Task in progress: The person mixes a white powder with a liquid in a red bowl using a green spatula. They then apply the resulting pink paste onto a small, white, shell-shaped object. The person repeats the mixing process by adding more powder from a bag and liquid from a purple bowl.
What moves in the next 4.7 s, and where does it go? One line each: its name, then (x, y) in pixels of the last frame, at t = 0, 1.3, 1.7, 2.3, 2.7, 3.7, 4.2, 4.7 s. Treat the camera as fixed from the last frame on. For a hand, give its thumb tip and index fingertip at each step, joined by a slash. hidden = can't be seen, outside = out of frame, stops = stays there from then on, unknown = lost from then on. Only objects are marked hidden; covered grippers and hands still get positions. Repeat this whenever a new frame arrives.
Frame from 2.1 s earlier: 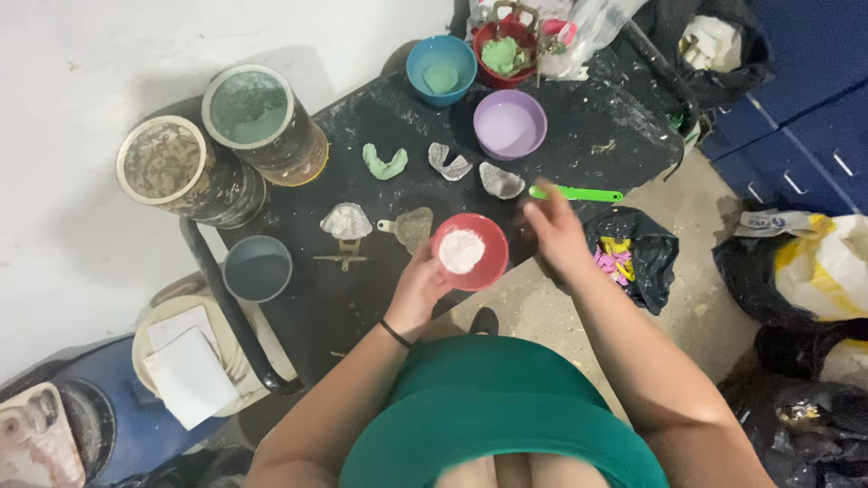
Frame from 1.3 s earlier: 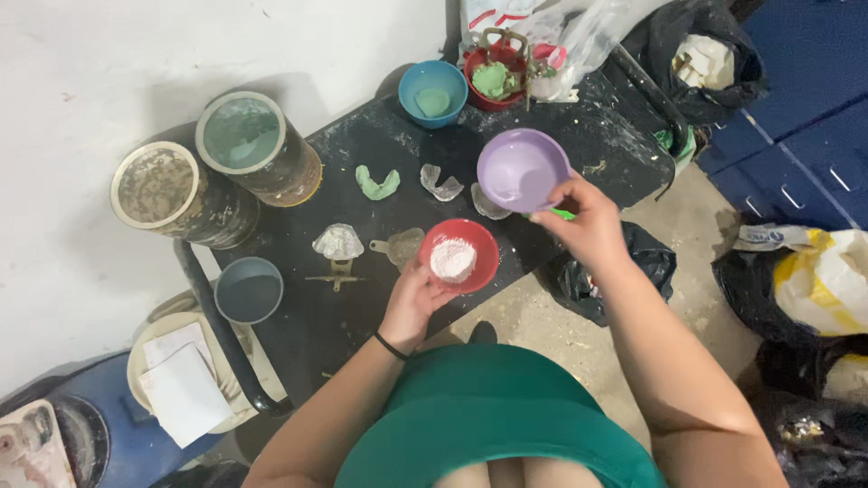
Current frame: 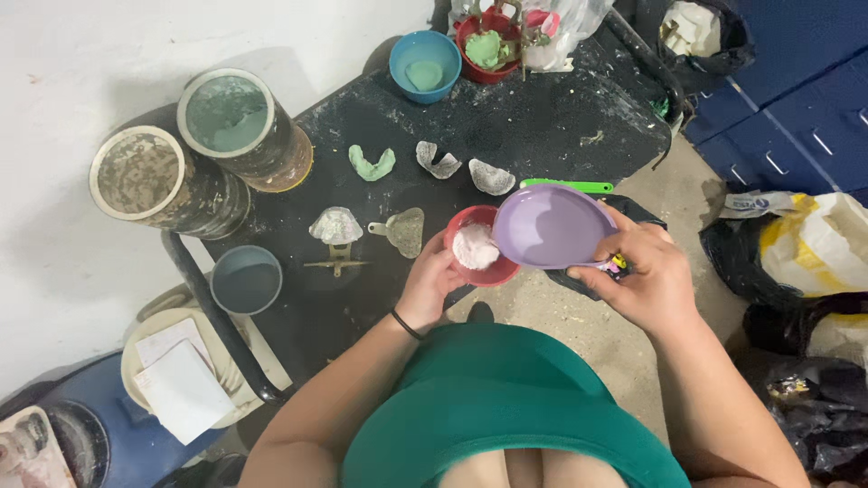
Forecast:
red mixing bowl: (480, 245) (479, 245) (481, 245) (468, 245) (470, 235) (501, 249) (494, 253) (489, 244)
purple bowl: (553, 228) (550, 222) (553, 218) (530, 115) (534, 108) stops
green spatula: (570, 186) (570, 186) (570, 186) (570, 186) (570, 186) (504, 265) (488, 251) (503, 253)
left hand: (455, 251)/(459, 229) (449, 245)/(458, 225) (449, 244)/(459, 226) (433, 246)/(442, 229) (438, 239)/(447, 213) (472, 237)/(484, 218) (463, 226)/(490, 219) (460, 214)/(485, 213)
right hand: (573, 267)/(596, 260) (575, 259)/(597, 255) (574, 255)/(599, 251) (533, 155)/(553, 147) (562, 157)/(578, 121) (544, 252)/(544, 266) (528, 234)/(528, 245) (542, 239)/(545, 252)

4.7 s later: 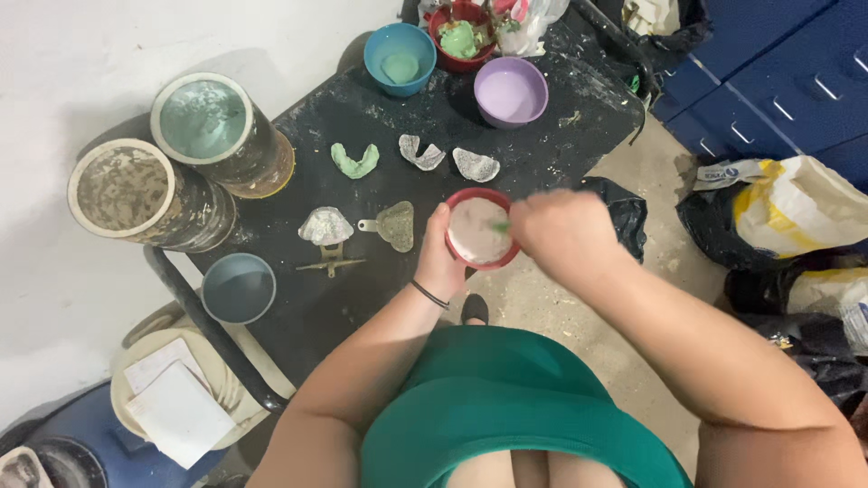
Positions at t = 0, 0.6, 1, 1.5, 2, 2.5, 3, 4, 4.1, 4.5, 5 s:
red mixing bowl: (480, 229) (488, 233) (487, 231) (480, 230) (486, 233) (487, 230) (476, 218) (467, 199) (480, 200) (484, 207) (509, 223)
green spatula: (500, 226) (501, 219) (510, 217) (511, 245) (499, 239) (511, 213) (524, 225) (510, 229) (505, 226) (522, 224) (542, 196)
left hand: (449, 201)/(473, 199) (455, 204)/(479, 205) (458, 203)/(477, 203) (450, 200)/(467, 202) (463, 202)/(475, 206) (462, 194)/(480, 200) (456, 188)/(463, 180) (454, 182)/(445, 158) (457, 172)/(460, 151) (467, 179)/(472, 165) (493, 201)/(504, 184)
right hand: (533, 217)/(537, 229) (529, 207)/(528, 216) (535, 203)/(536, 216) (531, 231)/(533, 244) (518, 228)/(518, 238) (527, 205)/(532, 212) (518, 227)/(545, 239) (514, 232)/(532, 235) (516, 225)/(521, 216) (530, 219)/(539, 211) (545, 183)/(533, 170)

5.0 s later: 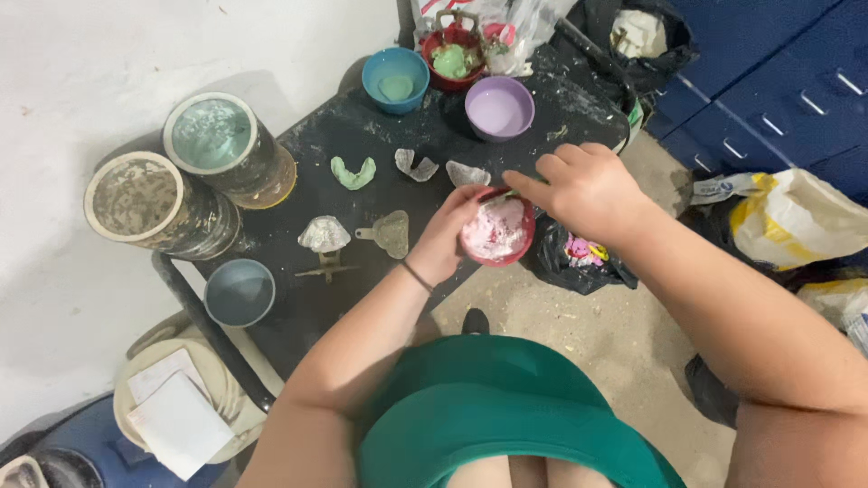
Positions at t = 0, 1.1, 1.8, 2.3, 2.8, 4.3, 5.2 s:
red mixing bowl: (496, 228) (460, 199) (468, 209) (474, 207) (461, 214) (464, 200) (461, 208)
green spatula: (513, 191) (472, 253) (502, 197) (519, 189) (494, 233) (509, 195) (500, 210)
left hand: (481, 206)/(492, 192) (450, 188)/(433, 161) (455, 202)/(452, 168) (468, 228)/(463, 164) (463, 198)/(439, 183) (461, 197)/(457, 161) (458, 197)/(443, 179)
right hand: (529, 189)/(517, 177) (469, 269)/(455, 243) (509, 206)/(512, 198) (541, 197)/(531, 180) (498, 256)/(497, 244) (513, 211)/(512, 198) (510, 234)/(504, 208)

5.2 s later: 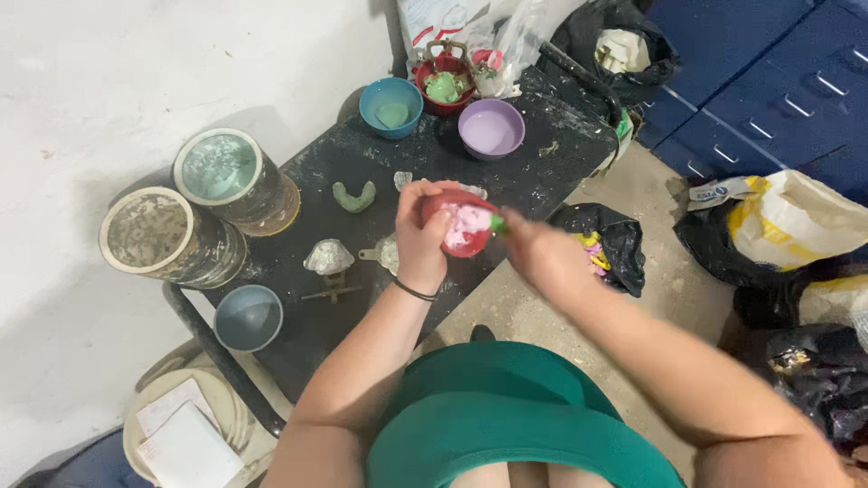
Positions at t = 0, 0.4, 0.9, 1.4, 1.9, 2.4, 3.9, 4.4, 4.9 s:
red mixing bowl: (460, 224) (494, 217) (462, 213) (469, 221) (514, 250) (544, 262) (514, 224) (514, 214) (521, 223)
green spatula: (498, 224) (497, 245) (538, 248) (529, 263) (512, 214) (512, 212) (491, 218) (493, 202) (516, 185)
left hand: (456, 213)/(441, 197) (455, 218)/(432, 194) (421, 197)/(427, 192) (431, 202)/(434, 194) (492, 227)/(482, 195) (497, 216)/(500, 202) (473, 196)/(471, 173) (476, 186)/(475, 164) (485, 203)/(482, 174)
right hand: (509, 247)/(501, 222) (496, 254)/(498, 249) (576, 257)/(553, 243) (546, 271)/(541, 276) (538, 218)/(526, 206) (530, 208)/(531, 203) (519, 238)/(512, 228) (529, 224)/(516, 207) (555, 185)/(535, 169)

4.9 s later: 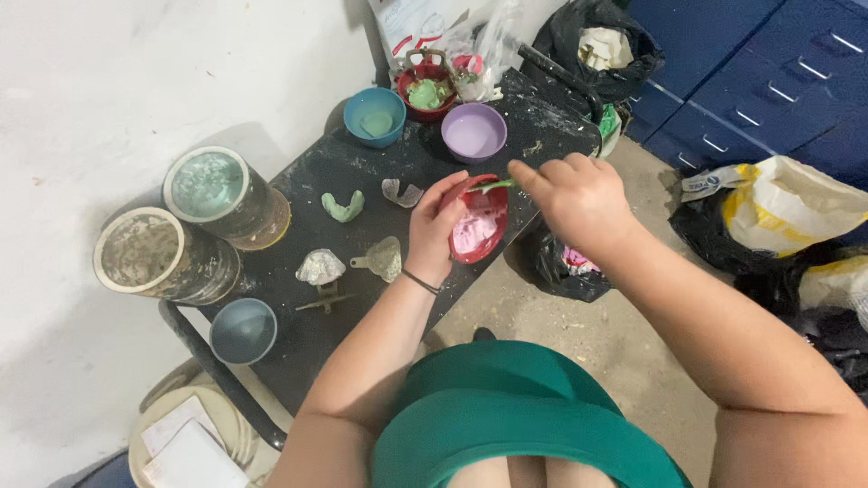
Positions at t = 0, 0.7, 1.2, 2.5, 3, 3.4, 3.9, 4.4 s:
red mixing bowl: (476, 218) (456, 218) (492, 251) (448, 249) stops
green spatula: (499, 184) (500, 255) (525, 243) (508, 245) (487, 224) (512, 238) (531, 238) (496, 240)
shell-shaped dental impression tray: (382, 259) (382, 259) (382, 259) (410, 233) (471, 250) (459, 244) (475, 268) (462, 222)
left hand: (469, 204)/(466, 176) (427, 218)/(437, 202) (505, 276)/(502, 250) (392, 247)/(395, 238) (453, 253)/(464, 249) (442, 255)/(450, 251) (455, 272)/(469, 269) (448, 242)/(455, 249)
right hand: (537, 183)/(517, 168) (510, 263)/(498, 259) (534, 250)/(524, 261) (520, 252)/(508, 249) (516, 233)/(504, 211) (537, 252)/(525, 230) (559, 235)/(544, 222) (527, 274)/(514, 243)

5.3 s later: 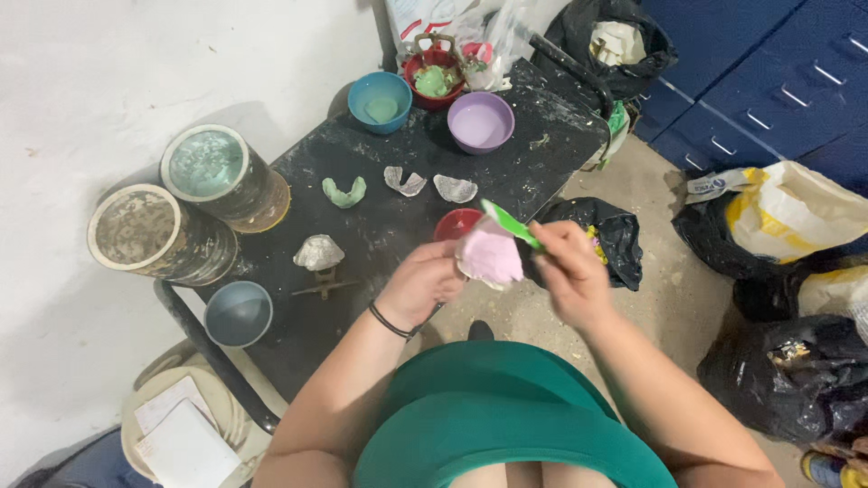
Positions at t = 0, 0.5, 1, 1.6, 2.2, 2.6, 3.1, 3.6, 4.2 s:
green spatula: (517, 228) (534, 238) (531, 240) (482, 239) (473, 231) stops
shell-shaped dental impression tray: (490, 252) (467, 236) (455, 228) (405, 221) (404, 241) (409, 247) stops
metal articulator with green dental cast: (435, 75) (435, 75) (435, 75) (435, 75) (428, 71) (433, 72) (437, 75) (454, 62) (453, 119)
left hand: (467, 266)/(473, 262) (443, 255)/(449, 251) (433, 248)/(441, 244) (392, 244)/(402, 238) (395, 260)/(402, 256) (400, 263)/(405, 274) (402, 270)/(408, 276) (397, 277)/(406, 277) (394, 271)/(404, 270)
right hand: (539, 255)/(531, 226) (547, 267)/(543, 235) (544, 265)/(532, 247) (502, 247)/(495, 250) (447, 89)/(455, 75) (444, 60)/(451, 36) (457, 76)/(480, 67) (480, 32)/(491, 29) (459, 78)/(468, 117)

